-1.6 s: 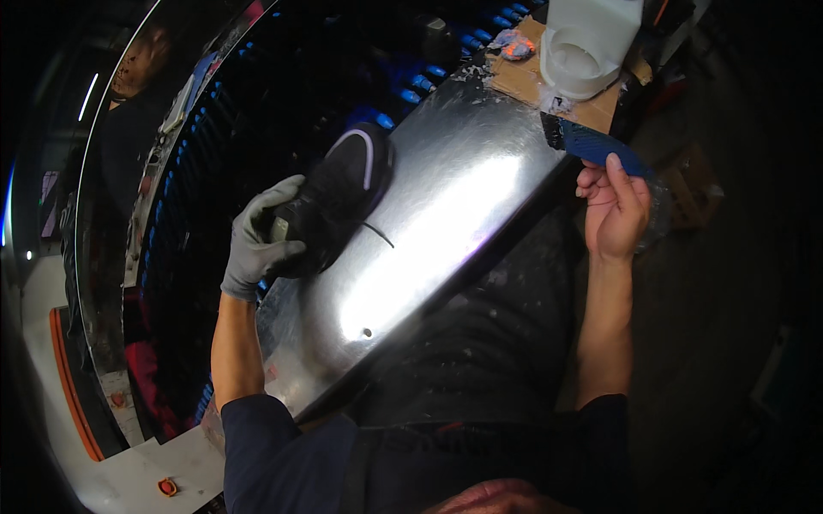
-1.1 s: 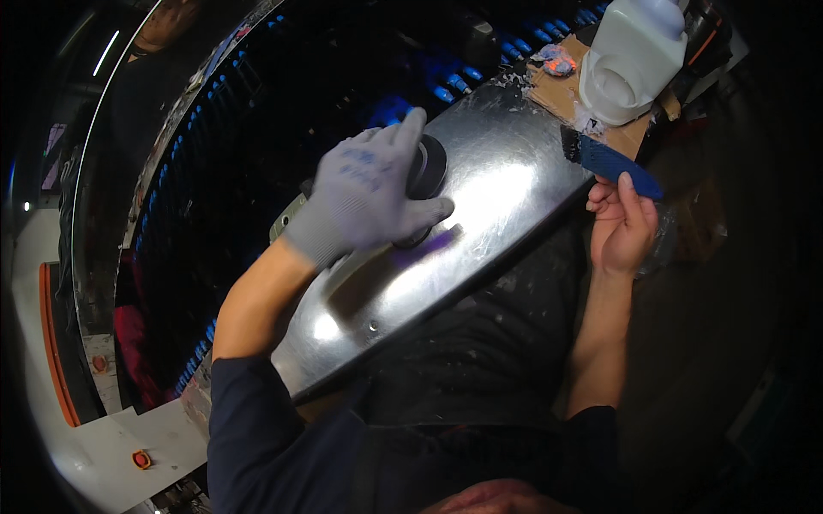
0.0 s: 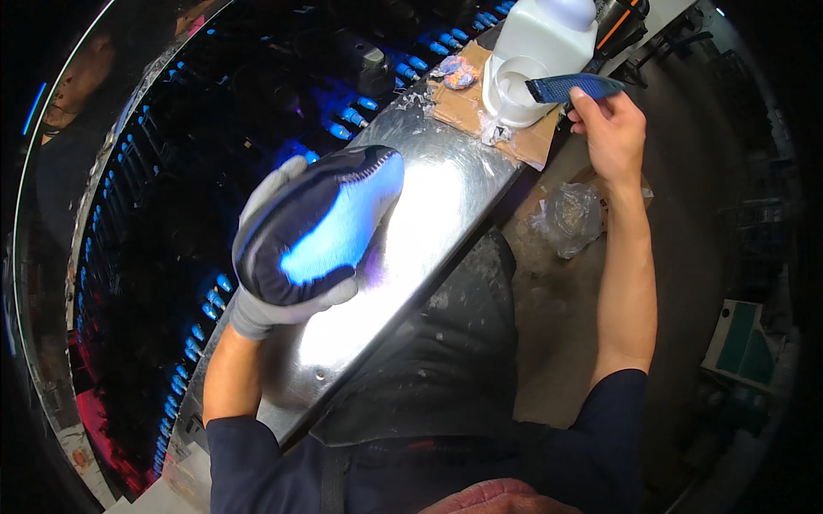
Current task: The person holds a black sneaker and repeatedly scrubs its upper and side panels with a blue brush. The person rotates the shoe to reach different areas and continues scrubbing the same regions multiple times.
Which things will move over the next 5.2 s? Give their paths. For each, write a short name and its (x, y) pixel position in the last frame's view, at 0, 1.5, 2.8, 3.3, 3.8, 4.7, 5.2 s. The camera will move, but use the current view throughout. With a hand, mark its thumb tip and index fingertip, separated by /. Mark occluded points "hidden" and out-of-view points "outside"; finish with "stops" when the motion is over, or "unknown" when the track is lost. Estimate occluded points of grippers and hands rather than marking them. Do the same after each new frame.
black sneaker: (315, 226) (347, 247) (348, 241) (357, 235) (366, 230) (390, 224) (405, 221)
blue-green brush: (572, 87) (466, 211) (456, 241) (444, 270) (446, 267) (497, 212) (517, 224)
left hand: (356, 291)/(296, 168) (306, 307)/(297, 243) (310, 294)/(294, 228) (329, 273)/(312, 211) (343, 267)/(332, 201) (396, 269)/(387, 204) (379, 277)/(410, 211)
right hand: (570, 92)/(573, 93) (481, 209)/(473, 205) (462, 249)/(461, 230) (448, 288)/(449, 266) (453, 280)/(452, 259) (515, 229)/(500, 216) (529, 235)/(522, 225)

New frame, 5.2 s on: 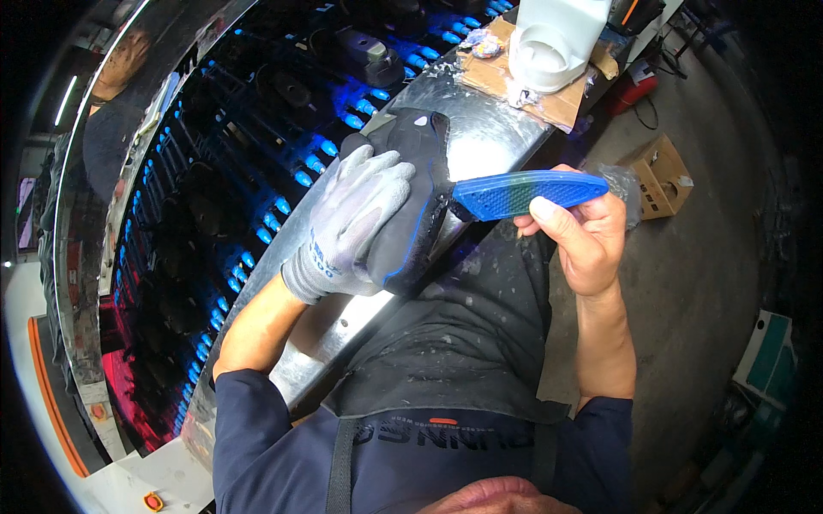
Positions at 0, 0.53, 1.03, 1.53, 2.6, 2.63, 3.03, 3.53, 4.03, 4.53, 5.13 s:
black sneaker: (411, 193) (416, 191) (438, 178) (468, 164) (384, 90) (382, 97) (393, 162) (397, 180) (401, 193) stops
blue-green brush: (523, 194) (525, 253) (536, 285) (557, 270) (603, 82) (596, 77) (561, 52) (574, 63) (538, 130) (537, 122) (525, 170)
left hand: (388, 251)/(412, 181) (404, 246)/(424, 166) (436, 225)/(453, 134) (452, 201)/(492, 109) (382, 140)/(370, 76) (375, 138)/(365, 75) (355, 194)/(382, 151) (355, 199)/(380, 157) (349, 215)/(385, 165) (349, 221)/(388, 166) (354, 212)/(388, 161)
right hand: (537, 206)/(530, 195) (531, 269)/(536, 242) (545, 299)/(554, 273) (570, 284)/(573, 255) (603, 87)/(603, 85) (598, 82)/(599, 81) (564, 58)/(571, 56) (593, 63)/(586, 69) (559, 136)/(541, 127) (554, 128)/(542, 121) (525, 184)/(531, 158)

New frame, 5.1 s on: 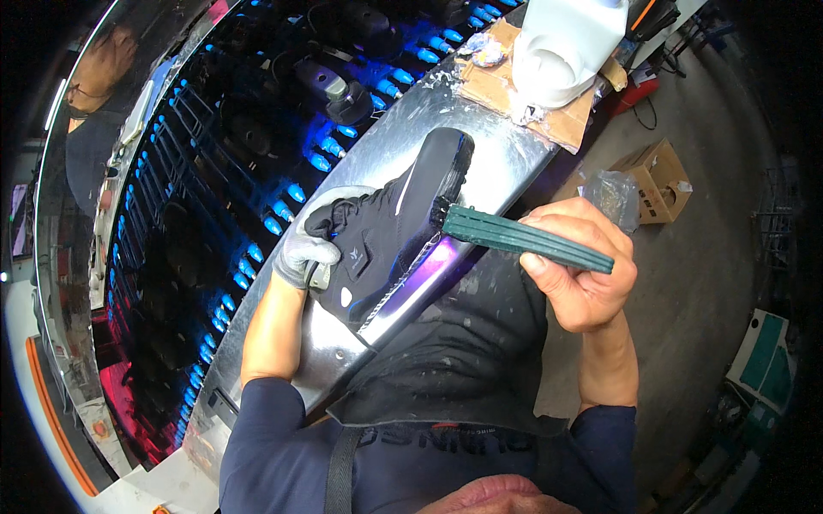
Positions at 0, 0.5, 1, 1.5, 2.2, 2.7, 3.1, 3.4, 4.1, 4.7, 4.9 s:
black sneaker: (390, 231) (391, 219) (397, 213) (396, 214) (402, 209) (398, 196) (393, 179) (403, 176) (412, 173) (407, 163) (415, 152)
blue-green brush: (521, 236) (500, 235) (520, 203) (499, 241) (500, 240) (502, 245) (522, 225) (530, 231) (520, 265) (533, 276) (534, 212)
left hand: (332, 260)/(369, 193) (343, 234)/(374, 186) (350, 229)/(379, 177) (355, 222)/(379, 174) (362, 220)/(386, 171) (357, 200)/(390, 160) (349, 180)/(383, 142) (359, 184)/(388, 133) (374, 179)/(396, 122) (374, 153)/(399, 118) (375, 130)/(419, 121)
right hand: (521, 250)/(530, 224) (500, 248)/(510, 224) (523, 221)/(528, 200) (504, 254)/(507, 230) (508, 248)/(513, 227) (509, 262)/(505, 241) (528, 241)/(527, 221) (533, 243)/(538, 220) (521, 275)/(528, 251) (538, 285)/(539, 259) (537, 231)/(545, 202)

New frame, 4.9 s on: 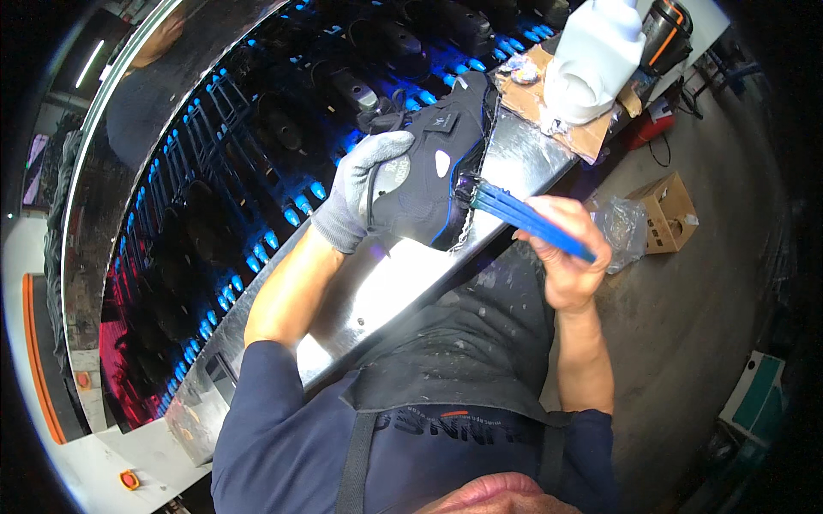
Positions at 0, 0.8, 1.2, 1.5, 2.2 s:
black sneaker: (428, 161) (433, 161) (436, 152) (448, 143) (467, 116)
blue-green brush: (527, 220) (549, 221) (552, 234) (566, 234) (575, 220)
left hand: (396, 137)/(434, 134) (407, 137)/(426, 124) (405, 125)/(431, 118) (418, 128)/(442, 104) (416, 71)/(451, 68)
right hand: (529, 237)/(537, 211) (552, 237)/(557, 214) (553, 249)/(559, 222) (569, 245)/(578, 216) (594, 230)/(592, 199)

